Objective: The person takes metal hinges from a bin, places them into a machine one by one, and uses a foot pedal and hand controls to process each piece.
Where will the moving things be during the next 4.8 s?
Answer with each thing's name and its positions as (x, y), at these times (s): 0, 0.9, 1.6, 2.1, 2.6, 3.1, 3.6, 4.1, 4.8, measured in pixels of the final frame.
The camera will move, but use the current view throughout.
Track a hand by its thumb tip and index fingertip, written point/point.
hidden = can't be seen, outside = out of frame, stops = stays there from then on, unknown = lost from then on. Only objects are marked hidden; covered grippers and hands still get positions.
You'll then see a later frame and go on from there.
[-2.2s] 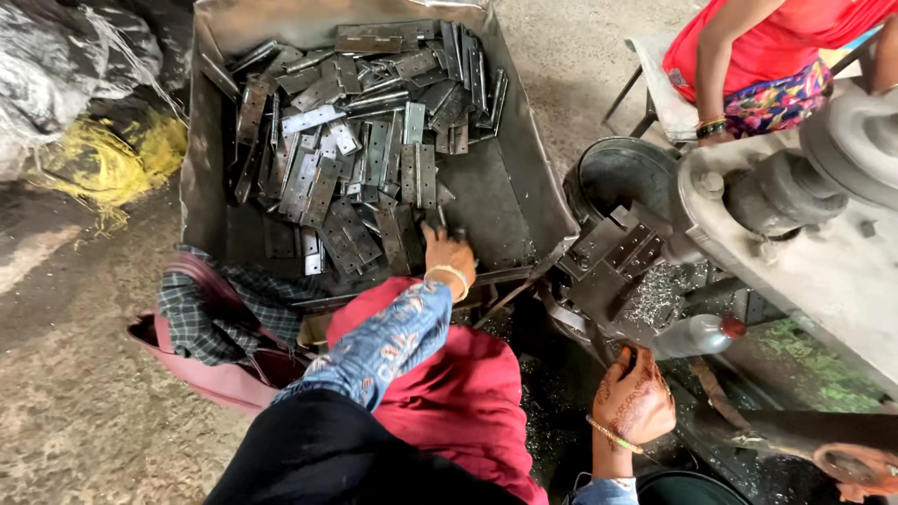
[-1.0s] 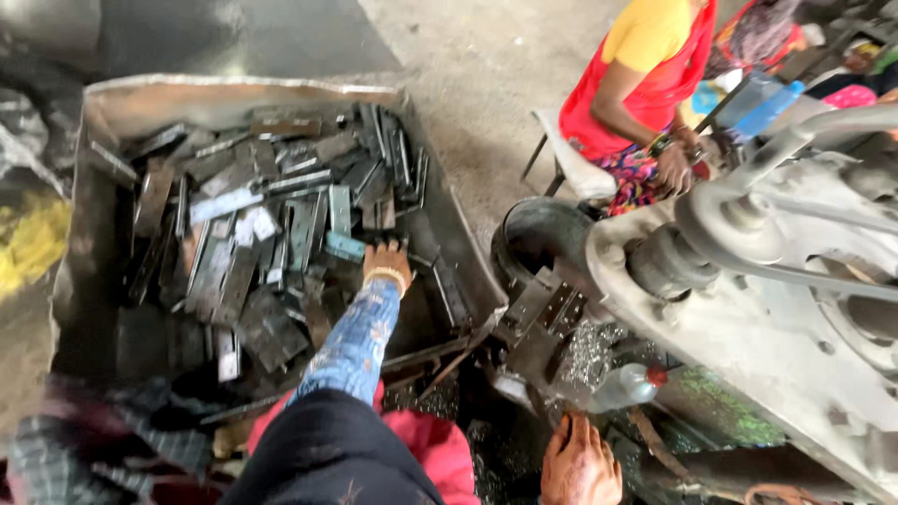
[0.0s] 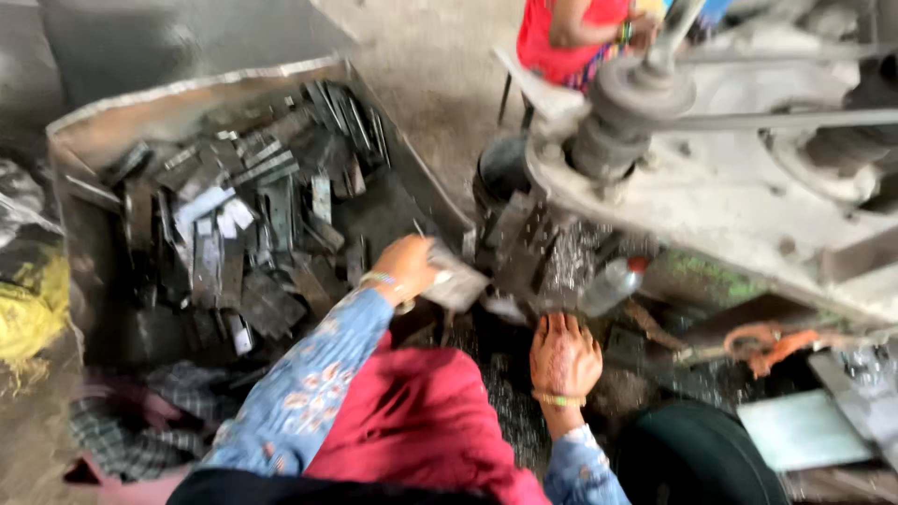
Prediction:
bent metal lever handle: (522, 336) (517, 358) (515, 350) (516, 357) (515, 366) (530, 344) (530, 340) (530, 332) (517, 374)
steel butt hinge: (453, 281) (501, 254) (503, 242) (509, 234) (514, 222) (503, 257) (524, 238) (500, 258) (494, 257)
left hand: (445, 274)/(431, 247) (504, 281)/(505, 275) (506, 269)/(506, 259) (510, 268)/(516, 252) (513, 251)/(516, 240) (499, 307)/(506, 284) (545, 271)/(541, 262) (492, 316)/(495, 298) (499, 296)/(497, 293)
right hand: (546, 319)/(553, 321) (524, 399)/(535, 388) (526, 392)/(535, 393) (524, 398)/(537, 384) (518, 401)/(536, 380) (532, 359)/(550, 346) (537, 350)/(549, 345) (532, 350)/(549, 333) (531, 403)/(540, 408)

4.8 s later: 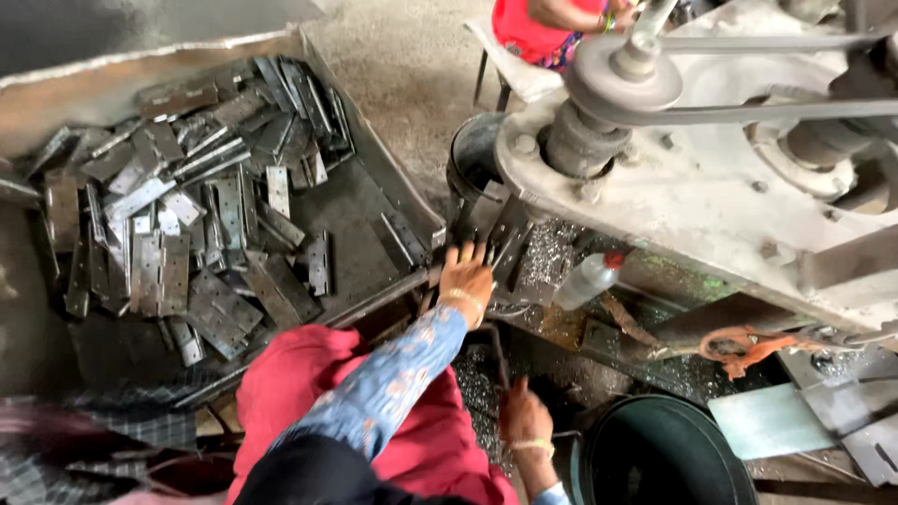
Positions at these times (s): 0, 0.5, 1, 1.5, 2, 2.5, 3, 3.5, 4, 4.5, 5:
bent metal lever handle: (500, 358) (500, 362) (501, 359) (500, 357) (501, 317) (505, 311) (502, 324) hidden hidden hidden (508, 321)
steel butt hinge: (477, 238) (487, 232) (489, 221) (487, 210) hidden hidden hidden hidden hidden hidden hidden
steel butt hinge: (319, 264) (319, 264) (319, 264) (319, 264) (317, 237) (349, 236) (343, 225) (504, 305) (503, 324) (508, 332) (442, 311)
left hand: (481, 280)/(479, 277) (487, 266)/(497, 244) (493, 258)/(492, 244) (500, 256)/(503, 231) (342, 246)/(340, 227) (366, 256)/(346, 229) (355, 241)/(333, 227) (506, 320)/(503, 300) (486, 321)/(489, 309) (492, 326)/(495, 312) (421, 289)/(437, 297)
right hand: (512, 387)/(522, 390) (504, 397)/(516, 395) (506, 396)/(520, 384) (503, 390)/(514, 393) (518, 323)/(534, 318) (521, 325)/(536, 319) (510, 332)/(530, 322) (498, 345)/(526, 308) (524, 348)/(531, 321) (517, 334)/(528, 322) (525, 334)/(538, 327)

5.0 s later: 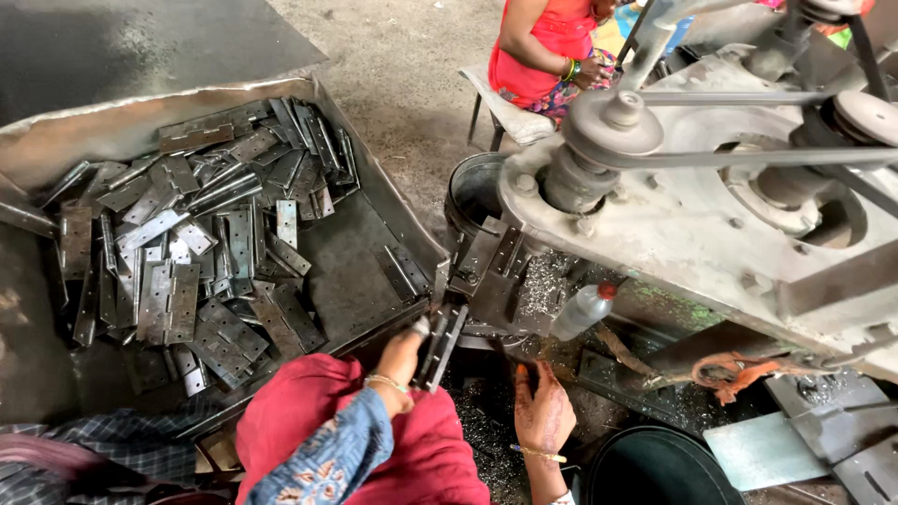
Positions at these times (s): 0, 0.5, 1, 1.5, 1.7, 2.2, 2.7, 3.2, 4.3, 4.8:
bent metal lever handle: (505, 356) (506, 376) (531, 374) (527, 364) (504, 347) (521, 342) (509, 336) (515, 362) (514, 345) (511, 357)
steel butt hinge: (441, 346) (381, 301) (356, 290) (371, 278) (351, 268) (365, 267) stops
left hand: (419, 325)/(433, 333) (392, 300)/(401, 297) (375, 292)/(385, 289) (388, 279)/(389, 272) (380, 273)/(358, 272) (416, 277)/(385, 233) (407, 260)/(401, 232) (292, 186)/(327, 153) (341, 192)/(282, 182) (289, 202)/(303, 194)
right hand: (522, 369)/(534, 362) (522, 377)/(531, 366) (554, 376)/(562, 363) (537, 375)/(550, 370) (519, 356)/(534, 362) (539, 355)/(556, 358) (515, 341)/(526, 344) (529, 369)/(544, 360) (526, 361)/(538, 365) (522, 371)/(534, 377)

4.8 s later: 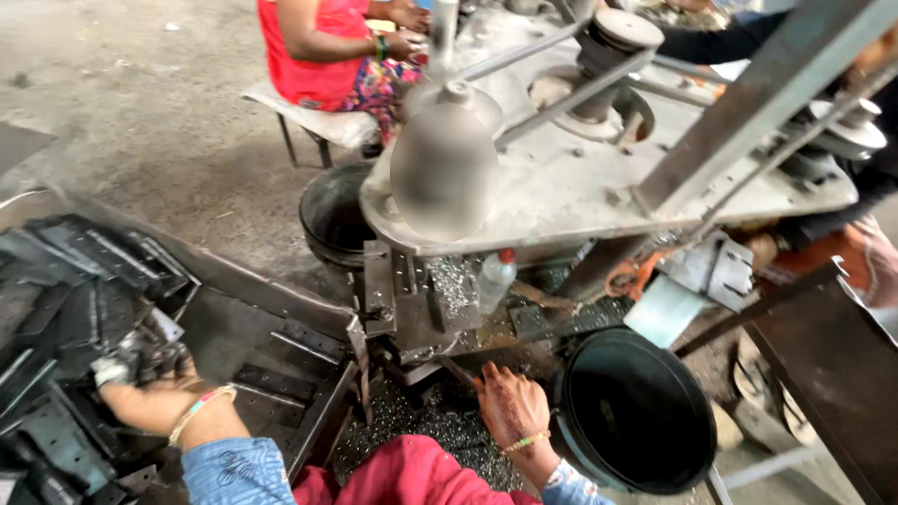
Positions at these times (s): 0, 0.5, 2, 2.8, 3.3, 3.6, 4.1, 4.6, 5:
bent metal lever handle: (460, 373) (464, 367) (460, 384) (462, 384) (468, 389) (466, 390) (466, 390) (465, 381) (455, 379)
steel butt hinge: (271, 387) hidden (249, 391) (247, 388) (273, 430) (264, 421) (273, 460) (401, 322) (394, 328)
left hand: (100, 369)/(117, 344) (211, 339)/(160, 358) (275, 381)/(227, 370) (275, 380)/(230, 373) (257, 392)/(233, 381) (262, 400)/(263, 392) (241, 459)/(221, 454) (403, 337)/(392, 318) (416, 355)/(410, 346)
right hand: (478, 381)/(491, 378) (478, 381)/(492, 370) (474, 399)/(488, 386) (479, 402)/(489, 380) (484, 408)/(492, 379) (478, 405)/(495, 392) (470, 413)/(486, 390) (469, 403)/(485, 384) (472, 399)/(481, 385)

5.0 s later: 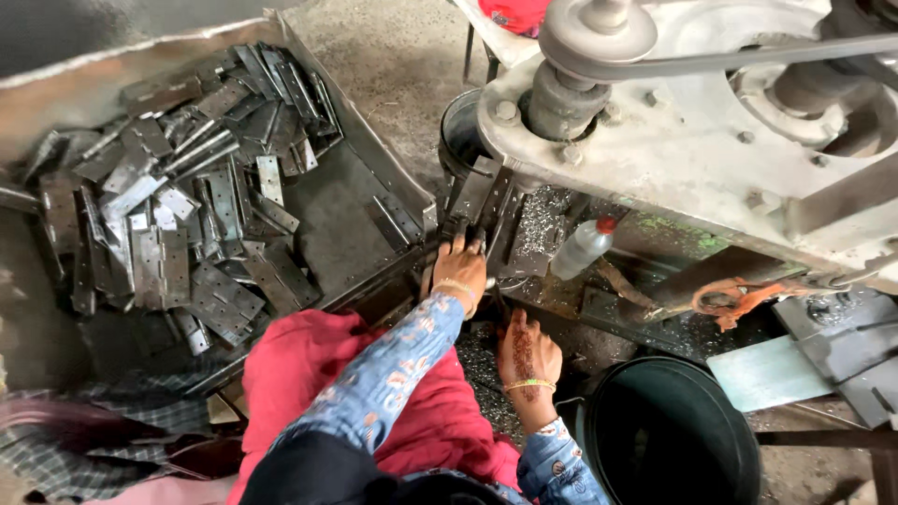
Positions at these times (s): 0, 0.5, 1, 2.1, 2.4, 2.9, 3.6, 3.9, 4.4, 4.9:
bent metal lever handle: (501, 307) (495, 347) (498, 346) (499, 345) (497, 335) (501, 339) (507, 328) (504, 326) (496, 336) (520, 296)
steel butt hinge: (470, 236) (464, 234) (468, 233) (475, 214) (483, 209) (489, 195) (495, 190) (498, 194) (491, 194) (482, 233)
left hand: (479, 271)/(477, 261) (464, 283)/(468, 267) (464, 275)/(470, 252) (483, 249)/(486, 228) (488, 238)/(490, 223) (495, 220)/(494, 207) (499, 220)/(497, 208) (498, 224)/(499, 211) (496, 222)/(495, 209) (498, 266)/(490, 232)
right hand: (508, 331)/(521, 325) (504, 392)/(514, 371) (505, 378)/(518, 370) (498, 371)/(508, 367) (505, 359)/(513, 367) (502, 364)/(522, 348) (508, 362)/(518, 354) (508, 359)/(515, 357) (501, 364)/(508, 366) (522, 310)/(533, 310)

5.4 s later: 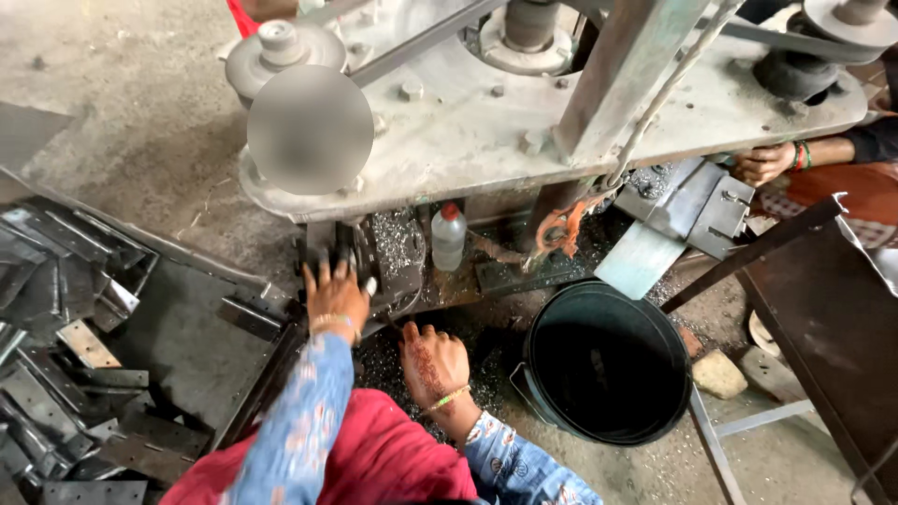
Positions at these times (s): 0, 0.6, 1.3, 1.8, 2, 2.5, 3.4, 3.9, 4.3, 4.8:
bent metal lever handle: (396, 325) (383, 329) (389, 319) (388, 328) (405, 328) (416, 335) (421, 344) (419, 364) (376, 337) (376, 339)
steel butt hinge: (337, 260) (321, 262) (340, 273) (334, 270) (341, 260) (343, 254) (338, 237) (318, 250) hidden hidden
left hand: (372, 281)/(350, 264) (342, 283)/(322, 273) (353, 297)/(348, 286) (356, 294)/(347, 283) (356, 288)/(355, 280) (357, 282)/(354, 273) (360, 268)/(356, 258) (354, 282)/(344, 258) (259, 340)/(246, 325) (241, 342)/(201, 348)
right hand: (403, 344)/(413, 336) (402, 347)/(409, 337) (406, 344)/(408, 330) (409, 341)/(414, 329) (431, 353)/(439, 349) (442, 375)/(451, 366) (441, 377)/(448, 358) (433, 397)/(439, 371) (382, 322)/(400, 303) (388, 347)/(406, 335)

